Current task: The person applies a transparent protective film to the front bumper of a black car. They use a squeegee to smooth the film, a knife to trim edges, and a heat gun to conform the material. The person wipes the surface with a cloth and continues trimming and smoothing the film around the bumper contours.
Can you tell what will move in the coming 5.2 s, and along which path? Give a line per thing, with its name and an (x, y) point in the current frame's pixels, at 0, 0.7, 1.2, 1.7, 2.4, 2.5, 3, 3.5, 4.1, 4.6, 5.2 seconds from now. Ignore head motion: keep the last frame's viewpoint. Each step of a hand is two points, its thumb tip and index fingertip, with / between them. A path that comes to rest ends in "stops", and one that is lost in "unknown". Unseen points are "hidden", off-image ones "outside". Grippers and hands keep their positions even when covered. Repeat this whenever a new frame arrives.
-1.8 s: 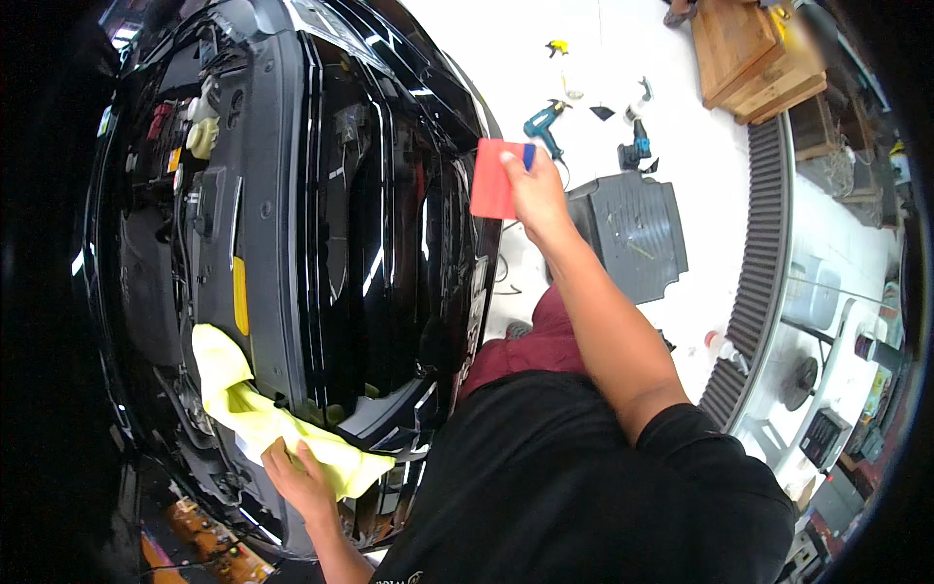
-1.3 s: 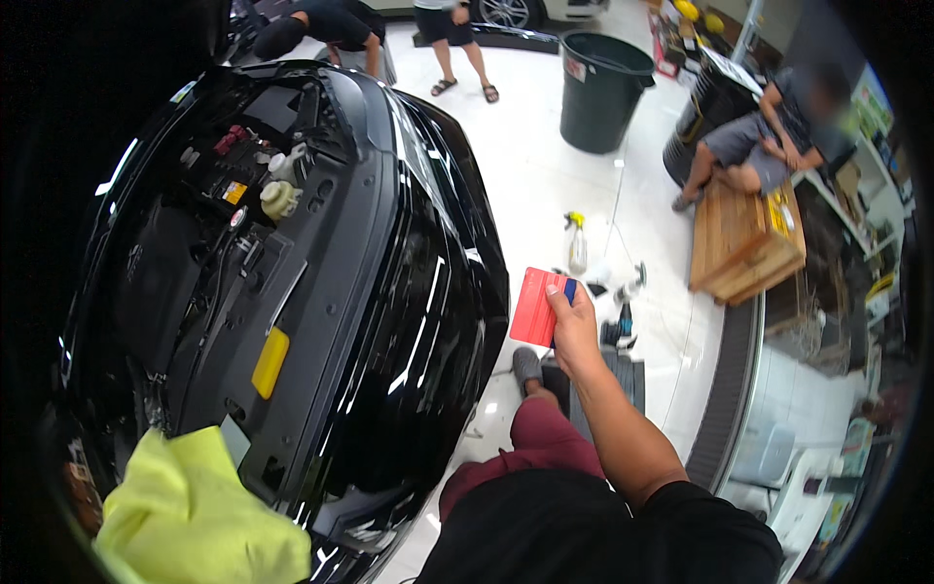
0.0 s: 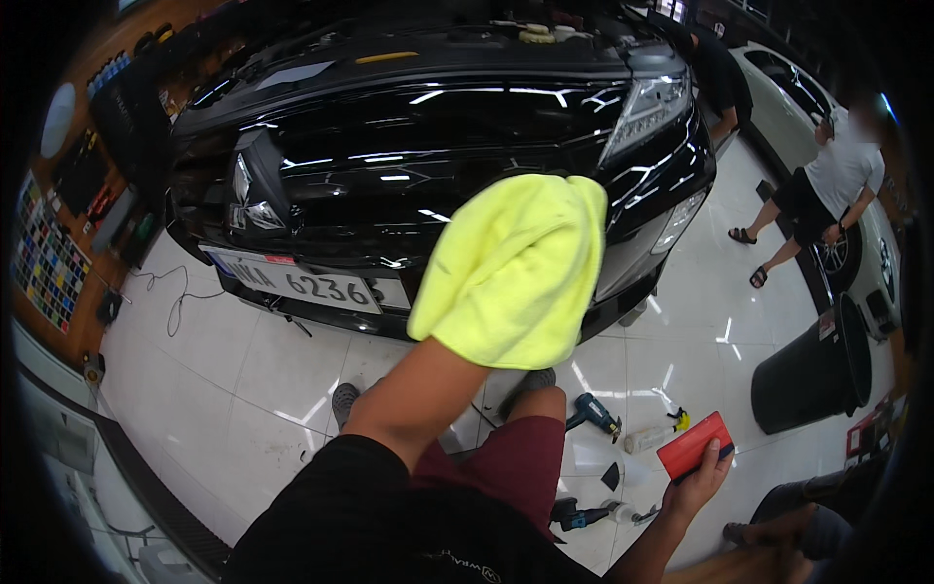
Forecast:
yellow microfiber cloth: (514, 270) (414, 263) (441, 253) (323, 253) (524, 241) (506, 237) (317, 267) (343, 251) (367, 247) (496, 224) (406, 229)
red squeegee with blue edge: (693, 447) (661, 422) (680, 375) (642, 379) (684, 408) (683, 403) (627, 362) (581, 344) (599, 358) (652, 404) (595, 324)
left hand: (585, 247)/(577, 217) (483, 263)/(477, 237) (487, 257)/(487, 223) (355, 255)/(348, 224) (590, 240)/(588, 216) (572, 241)/(578, 223) (332, 258)/(326, 232) (438, 242)/(445, 220) (407, 255)/(413, 226) (539, 249)/(546, 214) (479, 247)/(482, 207)
right hand: (720, 441)/(717, 431) (687, 415)/(685, 408) (688, 387)/(699, 366) (652, 384)/(663, 366) (690, 412)/(698, 399) (693, 406)/(701, 391) (636, 370)/(649, 347) (593, 344)/(601, 323) (606, 360)/(613, 340) (663, 405)/(669, 386) (614, 329)/(620, 304)

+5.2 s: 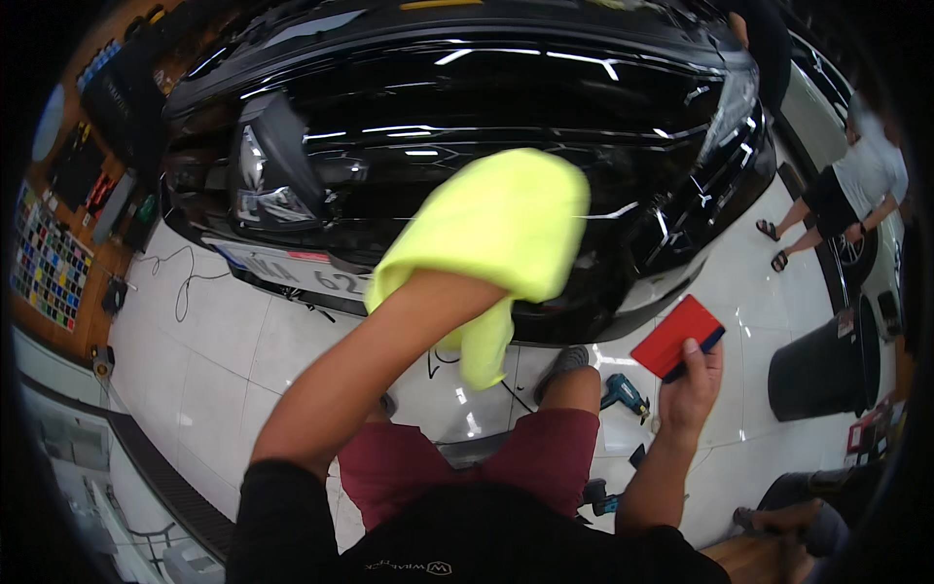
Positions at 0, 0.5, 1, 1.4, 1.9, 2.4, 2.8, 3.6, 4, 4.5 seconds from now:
yellow microfiber cloth: (496, 234) (340, 197) (180, 88) (209, 92) stops
red squeegee with blue edge: (677, 337) (652, 343) (496, 277) (460, 277) (413, 254) (393, 223) (358, 200) (461, 223) (564, 293) (237, 141)
strip of glossy black film: hidden hidden hidden hidden (367, 229) (383, 219) (367, 227) (390, 253) (402, 257) (400, 253)
left hand: (570, 251)/(573, 201) (328, 195)/(335, 173) outside (263, 59)/(257, 59) (349, 238)/(340, 232) (350, 240)/(343, 234) (340, 232)/(332, 222) (345, 271)/(339, 258) (347, 273)/(350, 269) (228, 137)/(233, 110)
right hand: (697, 346)/(703, 318) (670, 351)/(676, 318) (488, 290)/(498, 260) (464, 263)/(480, 246) (411, 229)/(429, 222) (418, 243)/(387, 216) (382, 220)/(369, 190) (471, 254)/(472, 233) (556, 293)/(566, 268) (380, 50)/(390, 20)

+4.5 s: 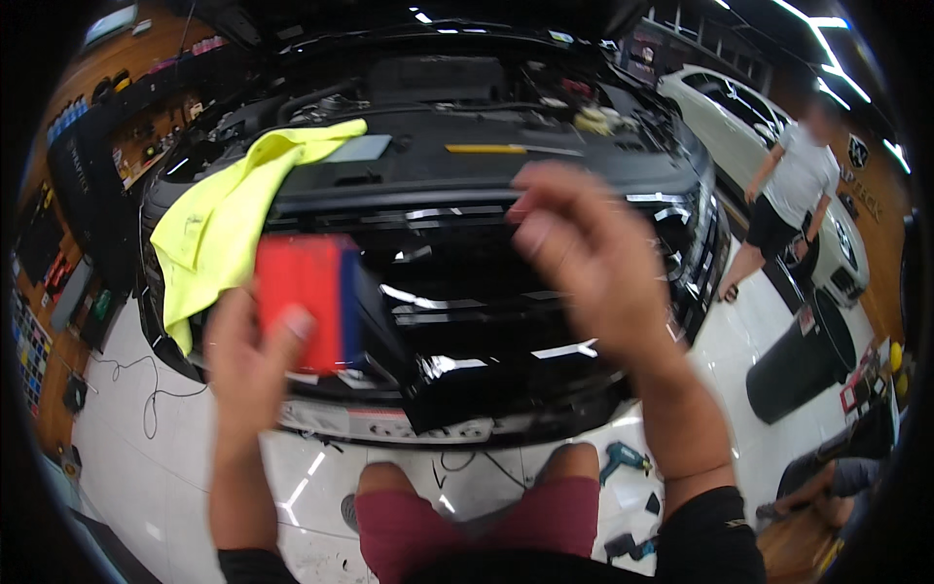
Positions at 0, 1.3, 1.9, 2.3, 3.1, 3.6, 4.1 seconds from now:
silver utility knife: (552, 150) (770, 282) (643, 389) (638, 376) (632, 364) stops
left hand: (305, 301)/(288, 258) (388, 161)/(419, 151) (635, 312)/(646, 324) (631, 310)/(638, 332) (636, 312)/(642, 331) (672, 239)/(681, 239) (668, 242)/(675, 233)
right hand: (514, 236)/(506, 196) (736, 309)/(740, 300) (606, 409)/(609, 401) (605, 392)/(607, 388) (604, 369)/(603, 371) stops

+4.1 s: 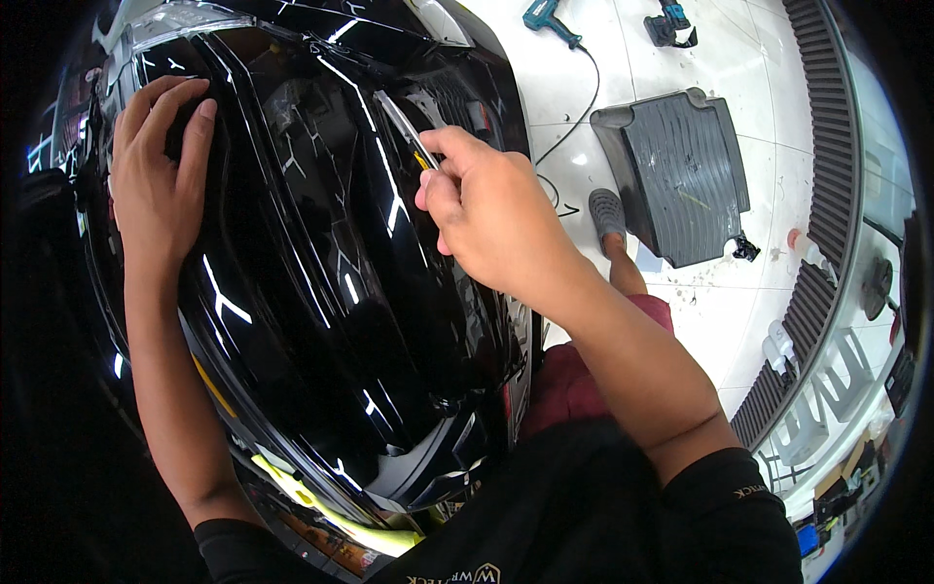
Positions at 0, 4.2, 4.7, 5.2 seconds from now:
silver utility knife: (409, 134) (492, 391) (496, 403) (541, 323)
right hand: (434, 175)/(421, 150) (501, 426)/(503, 403) (506, 433)/(507, 413) (545, 350)/(542, 339)

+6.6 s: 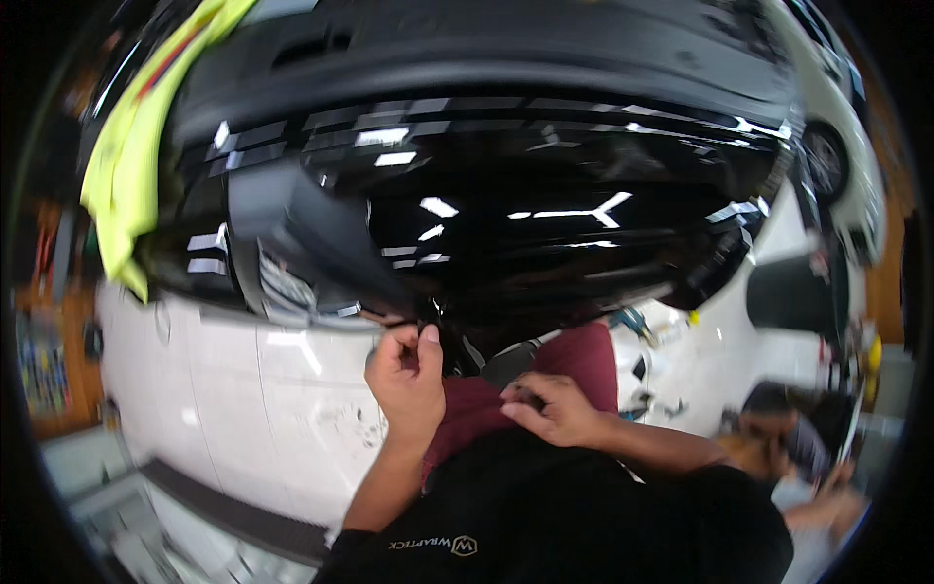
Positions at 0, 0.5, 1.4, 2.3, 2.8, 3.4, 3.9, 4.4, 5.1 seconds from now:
silver utility knife: (522, 394) (445, 262) (485, 275) (478, 324) (470, 357) hidden hidden hidden (622, 302)
strip of glossy black film: (460, 343) (464, 296) (475, 290) (478, 291) (479, 299) (484, 294) (488, 294) (474, 291) (517, 299)
left hand: (429, 328)/(425, 336) (425, 281)/(418, 281) (437, 290)/(432, 281) (452, 298)/(447, 285) (457, 302)/(447, 286) (460, 302)/(454, 288) (466, 302)/(463, 293) (456, 305)/(445, 295) (540, 351)/(546, 344)
right hand: (502, 411)/(503, 394) (478, 281)/(475, 257) (545, 275)/(538, 265) (524, 308)/(500, 302) (511, 358)/(512, 338) (488, 391)/(496, 371) (473, 379)/(476, 361) (400, 465)/(422, 455) (616, 322)/(604, 308)

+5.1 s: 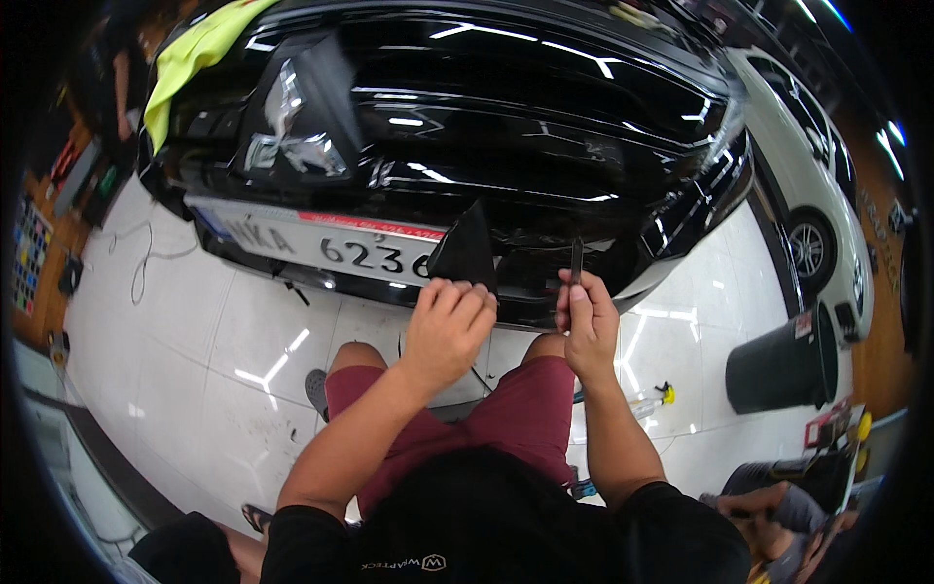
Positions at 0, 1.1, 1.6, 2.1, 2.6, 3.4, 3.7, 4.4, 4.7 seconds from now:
silver utility knife: (576, 266) (636, 316) (664, 369) (676, 384) (702, 399) (642, 407) (707, 342) (731, 226) (722, 203)
strip of glossy black film: (467, 251) (608, 305) (628, 327) (638, 343) (651, 355) (645, 366) (648, 353) (655, 326) (655, 326)
left hand: (483, 308)/(489, 295) (571, 294)/(586, 264) (614, 307)/(628, 272) (632, 311)/(643, 283) (634, 295)/(639, 262) (638, 250)/(634, 206) (618, 251)/(643, 210) (624, 258)/(643, 207) (617, 254)/(636, 207)
right hand: (570, 288)/(557, 274) (625, 328)/(627, 331) (648, 368)/(648, 372) (656, 387)/(657, 390) (679, 406)/(677, 408) (649, 423)/(642, 397) (697, 355)/(688, 334) (735, 250)/(729, 227) (734, 231)/(731, 207)

